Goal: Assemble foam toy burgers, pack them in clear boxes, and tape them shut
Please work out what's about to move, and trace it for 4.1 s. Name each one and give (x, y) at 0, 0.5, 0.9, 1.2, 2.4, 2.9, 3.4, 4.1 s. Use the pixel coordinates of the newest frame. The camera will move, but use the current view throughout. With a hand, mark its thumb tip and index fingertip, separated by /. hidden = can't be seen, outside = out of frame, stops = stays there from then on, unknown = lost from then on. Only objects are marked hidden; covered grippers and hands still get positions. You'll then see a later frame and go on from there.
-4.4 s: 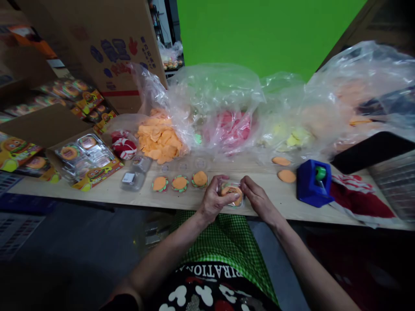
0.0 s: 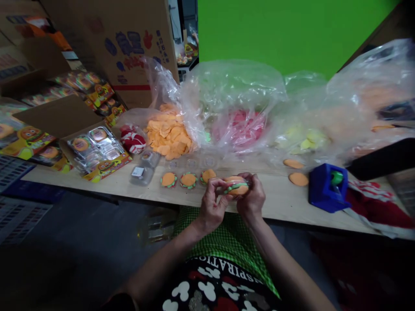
toy burger in clear box: (236, 186) (235, 189) (229, 196) (231, 190) (263, 186) (265, 186) (262, 182) (247, 177)
left hand: (230, 195)/(225, 185) (227, 188)/(227, 191) (230, 187)/(232, 190) (221, 181)/(220, 184) (263, 187)/(255, 177) (264, 182)/(249, 170) (259, 176)/(245, 171) (249, 176)/(234, 165)
right hand: (255, 175)/(243, 179) (250, 173)/(237, 183) (239, 172)/(227, 178) (254, 170)/(238, 174) (346, 199)/(344, 198) (340, 194)/(352, 201) unknown

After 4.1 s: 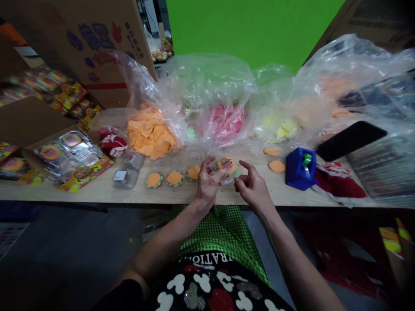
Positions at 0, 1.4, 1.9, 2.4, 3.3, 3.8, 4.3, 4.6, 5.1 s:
toy burger in clear box: (225, 168) (183, 166) (59, 143) (66, 145) (73, 145) stops
toy burger in clear box: (193, 173) (193, 173) (193, 173) (193, 173) (193, 173) (196, 175) (202, 177) (204, 178) (204, 186)
left hand: (228, 167)/(216, 159) (172, 168)/(173, 159) (59, 145)/(46, 139) (72, 145)/(61, 138) (199, 191)/(189, 181) (198, 189)/(188, 182) (188, 171)/(196, 180) (209, 172)/(197, 173) (211, 185)/(203, 176)

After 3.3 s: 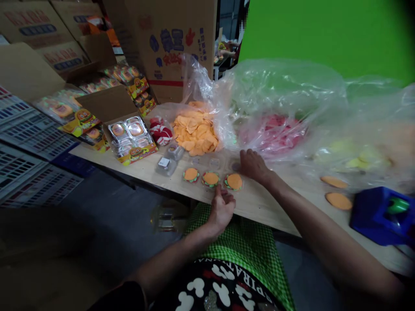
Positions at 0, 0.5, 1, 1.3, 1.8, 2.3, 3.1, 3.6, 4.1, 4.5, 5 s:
toy burger in clear box: (233, 181) (233, 182) (244, 186) (247, 187) (251, 196) (245, 186) (258, 195) (258, 189) (257, 187) (254, 190) (256, 195)
left hand: (238, 199)/(226, 186) (236, 197)/(226, 186) (230, 175)/(235, 186) (254, 183)/(237, 180) (262, 197)/(250, 185) (258, 186)/(242, 176) (253, 182)/(251, 184) (246, 187)/(242, 187) (248, 182)/(245, 183) (248, 182)/(245, 184) (250, 184)/(248, 186)
right hand: (242, 165)/(242, 158) (243, 162)/(242, 151) (259, 198)/(247, 178) (263, 197)/(259, 185) (262, 188)/(267, 196) (261, 182)/(259, 194) (265, 176)/(264, 186) (265, 174)/(266, 183) (268, 173)/(266, 183) (265, 175)/(262, 185) (264, 180)/(262, 190)

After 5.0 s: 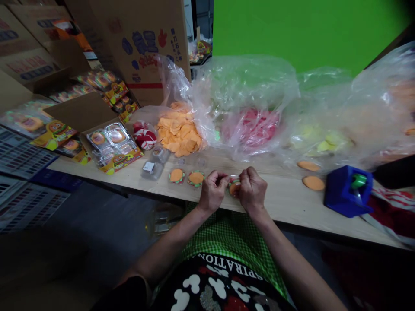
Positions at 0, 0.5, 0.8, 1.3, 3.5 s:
toy burger in clear box: (235, 188) (228, 242) (226, 243) (222, 243) (251, 183)
left hand: (229, 179)/(229, 180) (230, 230)/(230, 229) (227, 229)/(227, 231) (222, 230)/(223, 232) (253, 178)/(247, 174)
right hand: (242, 173)/(242, 182) (234, 232)/(237, 243) (229, 231)/(235, 240) (225, 233)/(228, 239) (344, 212)/(341, 217)

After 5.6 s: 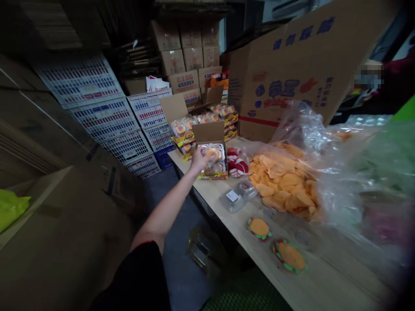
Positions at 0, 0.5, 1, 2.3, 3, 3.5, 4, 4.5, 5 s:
toy burger in clear box: (289, 256) (289, 256) (289, 256) outside outside outside (375, 309) outside outside
left hand: (217, 158)/(210, 152) (203, 154)/(201, 150) unknown

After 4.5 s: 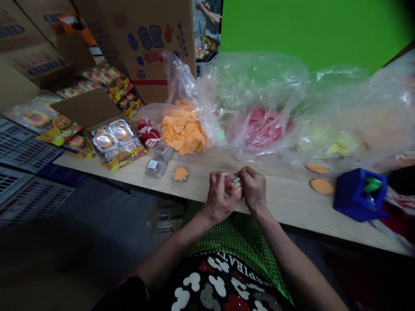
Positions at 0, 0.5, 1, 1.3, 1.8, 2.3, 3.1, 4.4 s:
toy burger in clear box: (234, 186) (236, 187) (238, 180) (233, 187) (227, 239) (227, 244) (227, 204) (232, 202)
left hand: (240, 187)/(232, 178) (233, 178)/(230, 179) (232, 179)/(230, 179) (232, 177)/(230, 181) (233, 220)/(230, 223) (231, 231)/(229, 233) (235, 202)/(225, 192) (240, 201)/(225, 185)
right hand: (240, 170)/(236, 178) (243, 170)/(242, 178) (245, 166)/(239, 174) (242, 171)/(237, 179) (235, 218)/(235, 227) (230, 230)/(236, 241) (236, 194)/(242, 204) (228, 178)/(223, 179)

